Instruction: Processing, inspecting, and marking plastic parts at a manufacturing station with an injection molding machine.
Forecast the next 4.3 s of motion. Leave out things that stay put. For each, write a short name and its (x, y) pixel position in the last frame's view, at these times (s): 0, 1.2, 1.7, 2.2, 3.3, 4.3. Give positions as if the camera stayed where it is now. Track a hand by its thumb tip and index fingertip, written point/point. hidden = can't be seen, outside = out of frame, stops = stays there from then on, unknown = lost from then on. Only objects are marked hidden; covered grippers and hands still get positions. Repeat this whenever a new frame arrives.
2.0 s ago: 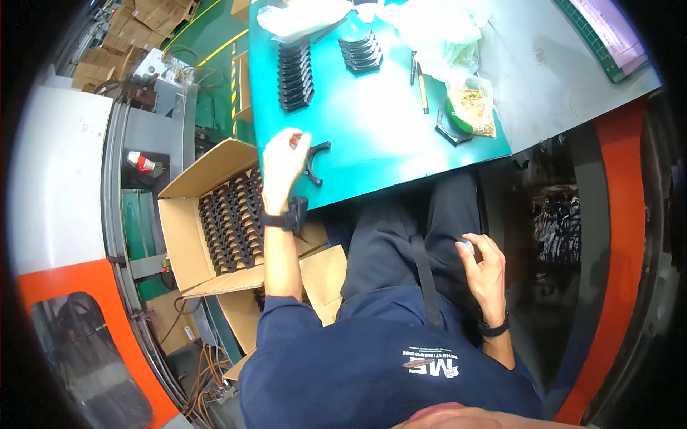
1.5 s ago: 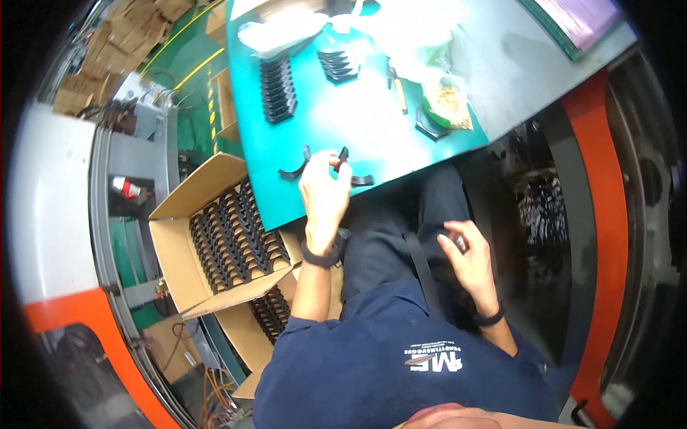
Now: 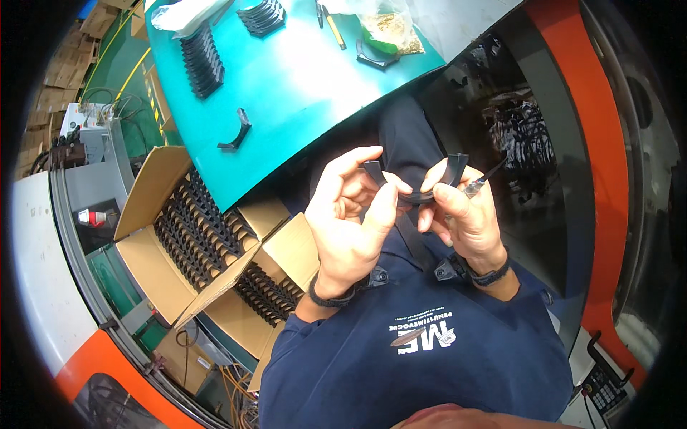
small trimming knife: (478, 184) (446, 184) (462, 179) (463, 167) (398, 183) (400, 176)
black curved plastic clamp: (415, 195) (388, 175) (409, 159) (407, 176) (337, 202) (331, 201)
left hand: (394, 188)/(373, 145) (390, 183)/(374, 144) (381, 179)/(366, 140) (392, 185)/(383, 165) (364, 198)/(355, 199) (347, 183)/(351, 201)
right hand: (436, 185)/(429, 189) (407, 198)/(395, 183) (418, 181)/(418, 168) (424, 160)/(426, 157) (393, 193)/(406, 157) (394, 182)/(407, 151)

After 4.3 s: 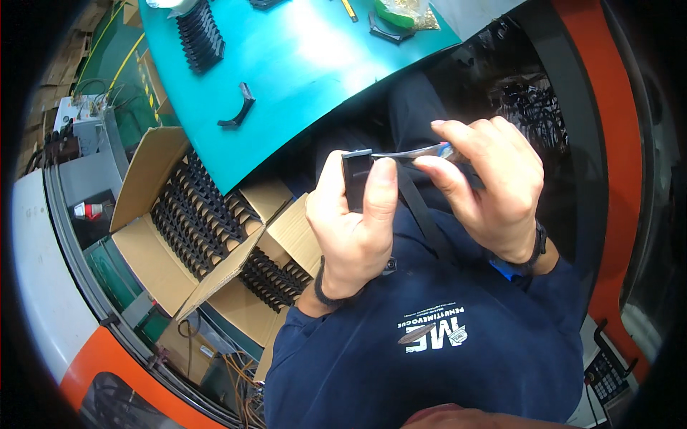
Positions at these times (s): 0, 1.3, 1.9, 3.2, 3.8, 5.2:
small trimming knife: (435, 151) (428, 161) (427, 159) (461, 147) (437, 169) (440, 140)
black curved plastic clamp: (357, 178) (352, 184) (352, 181) (283, 171) (226, 75) hidden
black curved plastic clamp: (243, 110) (243, 110) (243, 110) (243, 110) (243, 110) (376, 185)
left hand: (378, 157)/(379, 178) (385, 170)/(373, 174) (385, 165)/(375, 168) (322, 166)/(310, 160) (227, 81)/(222, 72) (383, 195)/(340, 174)
right hand: (426, 159)/(444, 125) (419, 172)/(437, 135) (419, 169)/(436, 136) (457, 152)/(466, 138) (435, 174)/(439, 160) (399, 179)/(381, 127)

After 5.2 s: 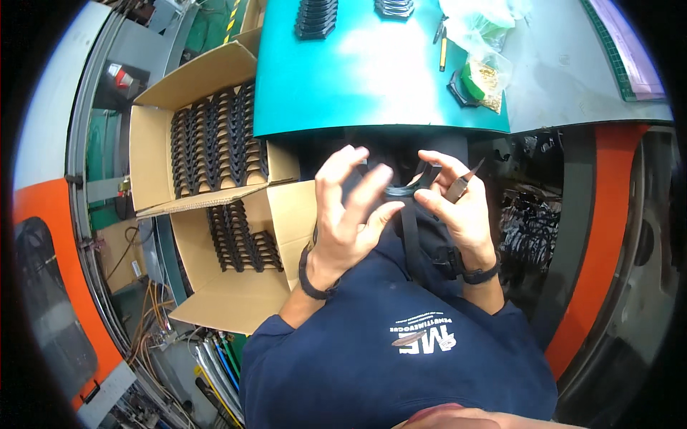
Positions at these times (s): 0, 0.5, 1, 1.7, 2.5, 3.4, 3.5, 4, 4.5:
small trimming knife: (460, 186) (475, 197) (479, 207) (458, 210) (457, 182) (435, 194) (434, 194) (436, 190) (468, 192)
black curved plastic clamp: (399, 190) (412, 196) (418, 185) (408, 188) (396, 197) (395, 195) (394, 195) (392, 195) hidden
left hand: (397, 203)/(381, 164) (405, 208)/(371, 151) (389, 191)/(375, 154) (413, 202)/(405, 157) (405, 203)/(401, 194) (403, 193)/(396, 199) (403, 193)/(396, 199) (405, 186)/(397, 198) (375, 182)/(364, 173)
right hand: (416, 197)/(423, 153) (428, 213)/(439, 154) (429, 209)/(435, 176) (414, 210)/(419, 185) (452, 185)/(450, 166) (418, 202)/(441, 181) (418, 202)/(440, 182) (421, 195)/(443, 178) (473, 198)/(479, 193)

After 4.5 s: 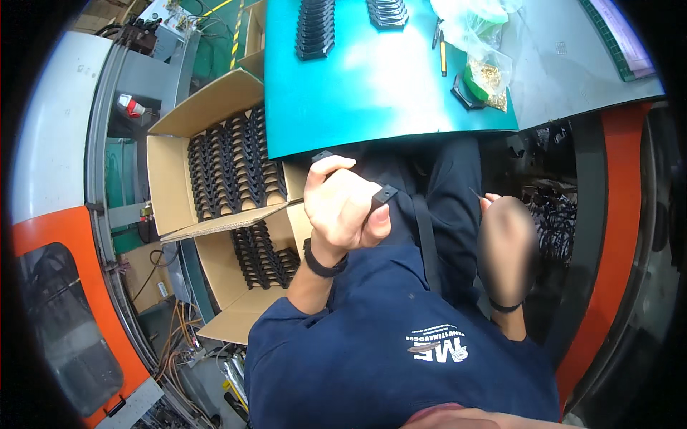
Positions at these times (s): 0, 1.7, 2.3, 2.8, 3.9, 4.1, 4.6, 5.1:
small trimming knife: (480, 197) (454, 193) (449, 190) (432, 198) (438, 192) (437, 192) (430, 191) (429, 199)
black curved plastic clamp: (360, 182) (318, 64) hidden hidden hidden hidden hidden hidden
nested stack of black plastic clamps: (316, 33) (316, 33) (316, 33) (316, 33) (318, 41) (320, 46) (331, 44) (135, 279)
left hand: (382, 198)/(372, 190) (322, 68)/(320, 44) (324, 51)/(321, 49) (324, 69)/(319, 45) (313, 70)/(323, 33) (317, 72)/(333, 30) (336, 72)/(340, 19) (146, 301)/(110, 251)
right hand: (484, 202)/(490, 196) (462, 195)/(465, 191) (451, 193)/(452, 192) (438, 202)/(441, 197) (443, 194)/(446, 191) (443, 193)/(446, 190) (437, 196)/(440, 191) (432, 200)/(433, 197)

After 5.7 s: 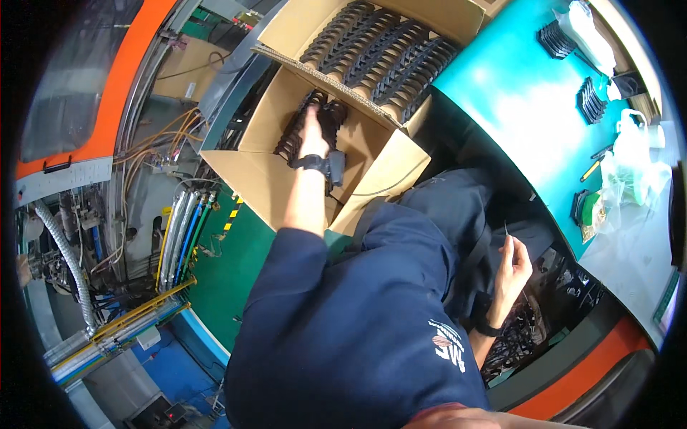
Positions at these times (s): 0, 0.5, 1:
small trimming knife: (507, 235) (502, 234) (491, 227)
nested stack of black plastic clamps: (326, 123) (345, 126) (351, 130)
left hand: (316, 107)/(317, 125) (357, 107)/(330, 134) (366, 113)/(337, 138)
right hand: (509, 240)/(508, 238) (504, 236)/(503, 239) (492, 230)/(493, 233)

